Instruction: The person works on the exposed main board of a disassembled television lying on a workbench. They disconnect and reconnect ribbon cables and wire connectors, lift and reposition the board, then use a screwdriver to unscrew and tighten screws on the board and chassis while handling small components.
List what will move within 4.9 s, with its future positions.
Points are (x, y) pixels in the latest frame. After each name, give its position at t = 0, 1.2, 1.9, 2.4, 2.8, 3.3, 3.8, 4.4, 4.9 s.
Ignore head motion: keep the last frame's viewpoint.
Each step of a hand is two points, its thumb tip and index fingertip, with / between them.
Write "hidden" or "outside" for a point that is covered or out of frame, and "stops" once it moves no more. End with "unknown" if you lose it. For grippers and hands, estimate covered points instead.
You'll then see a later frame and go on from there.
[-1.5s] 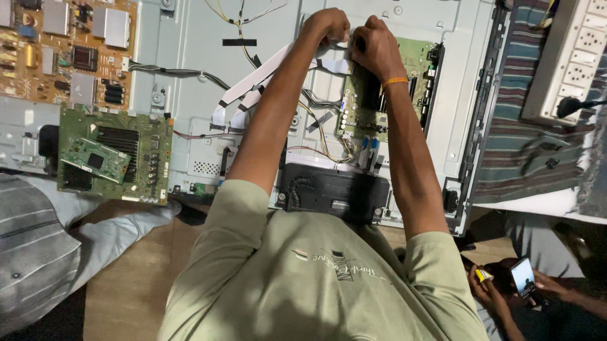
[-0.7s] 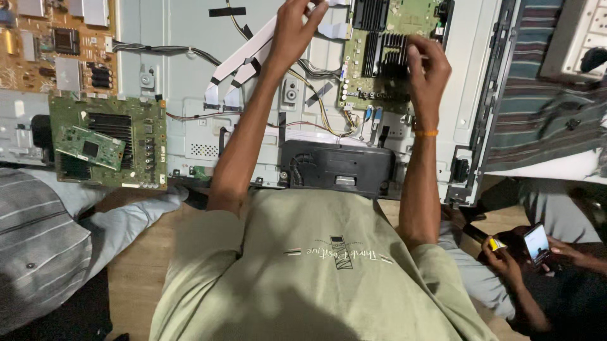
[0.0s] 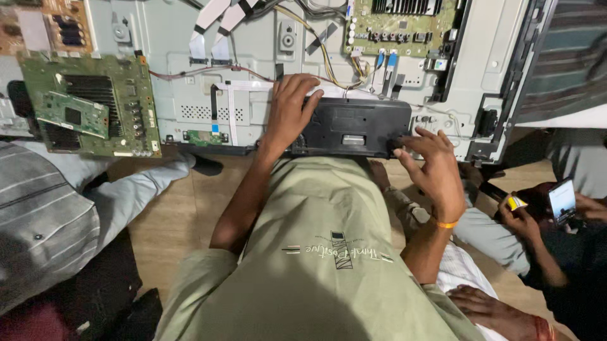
red-handled long screwdriver: hidden hidden hidden (260, 253) (260, 253) (260, 253) (260, 253) (248, 267) outside
small paintbrush: hidden hidden hidden (331, 169) (325, 189) (322, 196) (318, 205) stops
left hand: (320, 94)/(316, 84) (293, 117)/(288, 104) (238, 168)/(236, 161) (273, 193)/(272, 180) (272, 219)/(271, 204) (272, 219)/(268, 204) (271, 218)/(266, 203) (271, 219)/(267, 205) (270, 209)/(263, 191)
right hand: (400, 152)/(403, 142) (307, 169)/(312, 152) (292, 140)/(305, 136) (306, 180)/(312, 178) (330, 184)/(334, 171) (289, 197)/(291, 190) (281, 192)/(291, 185) (284, 194)/(294, 177) (296, 207)/(296, 192)

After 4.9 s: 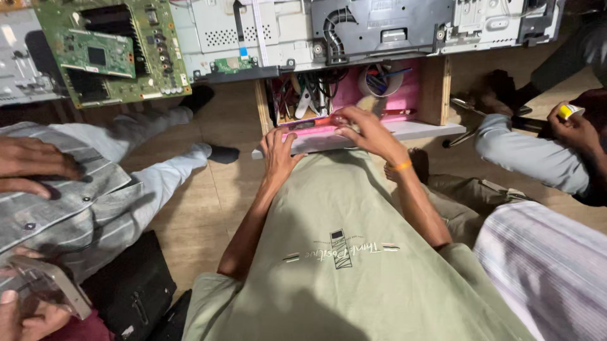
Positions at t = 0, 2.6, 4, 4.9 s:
red-handled long screwdriver: (349, 117) outside outside outside
left hand: (305, 156)/(296, 136) outside outside outside
right hand: (339, 131)/(335, 116) outside outside outside

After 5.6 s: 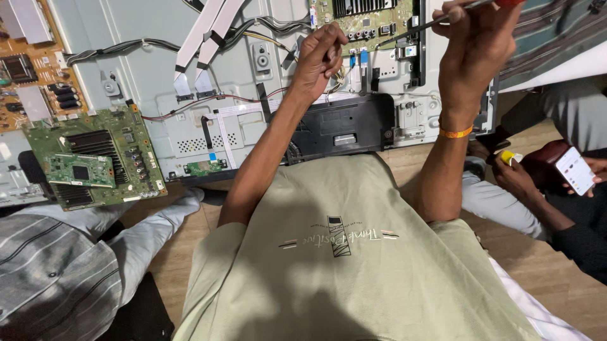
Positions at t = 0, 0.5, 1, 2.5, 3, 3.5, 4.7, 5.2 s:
red-handled long screwdriver: (460, 11) (446, 1) outside (442, 11) outside hidden (456, 44) (430, 123)
left hand: (330, 30)/(341, 45) (407, 31)/(416, 11) (414, 34)/(419, 20) (406, 37)/(413, 23) (419, 21)/(426, 7) (418, 20)/(414, 2) (413, 35)/(416, 23) (449, 105)/(441, 101)
right hand: (460, 4)/outside (419, 16)/outside outside outside unknown

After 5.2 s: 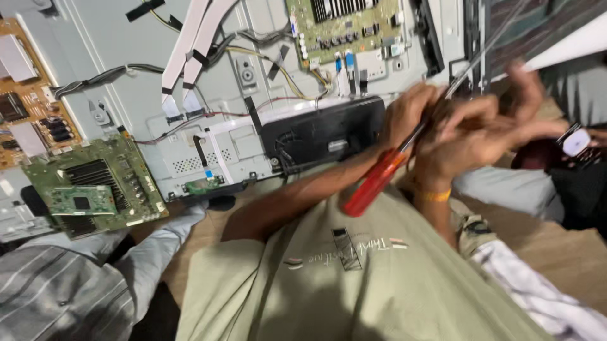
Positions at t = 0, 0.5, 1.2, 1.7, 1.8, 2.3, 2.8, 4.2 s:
red-handled long screwdriver: (422, 125) (422, 159) (404, 136) (454, 83) (496, 78) (552, 70) (516, 54) hidden
left hand: (440, 102)/(433, 99) (408, 127)/(410, 139) (408, 149)/(410, 135) (374, 79)/(370, 67) (374, 59)/(374, 43) (371, 49)/(374, 41) (347, 24)/(351, 49) (410, 56)/(414, 41)
right hand: (542, 124)/(497, 71) (416, 124)/(396, 113) (390, 135)/(389, 113) (462, 105)/(447, 112) (492, 100)/(476, 100) (540, 91)/(527, 83) (509, 49)/(526, 34) (464, 24)/(480, 19)

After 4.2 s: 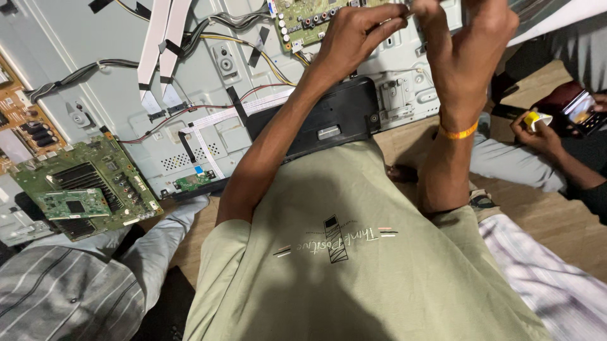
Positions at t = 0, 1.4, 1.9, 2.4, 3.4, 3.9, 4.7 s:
red-handled long screwdriver: hidden outside outside outside (526, 4) outside outside
left hand: (397, 30)/(401, 12) (417, 4)/outside (414, 12)/outside (412, 14)/outside (362, 34)/(364, 25) (360, 15)/(357, 20) outside/(341, 28)

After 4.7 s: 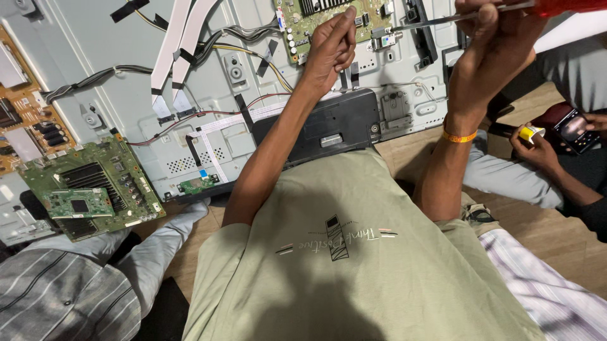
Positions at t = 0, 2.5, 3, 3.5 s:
red-handled long screwdriver: (507, 9) outside outside outside
left hand: (346, 16)/(347, 44) (437, 16)/outside outside (436, 6)/outside

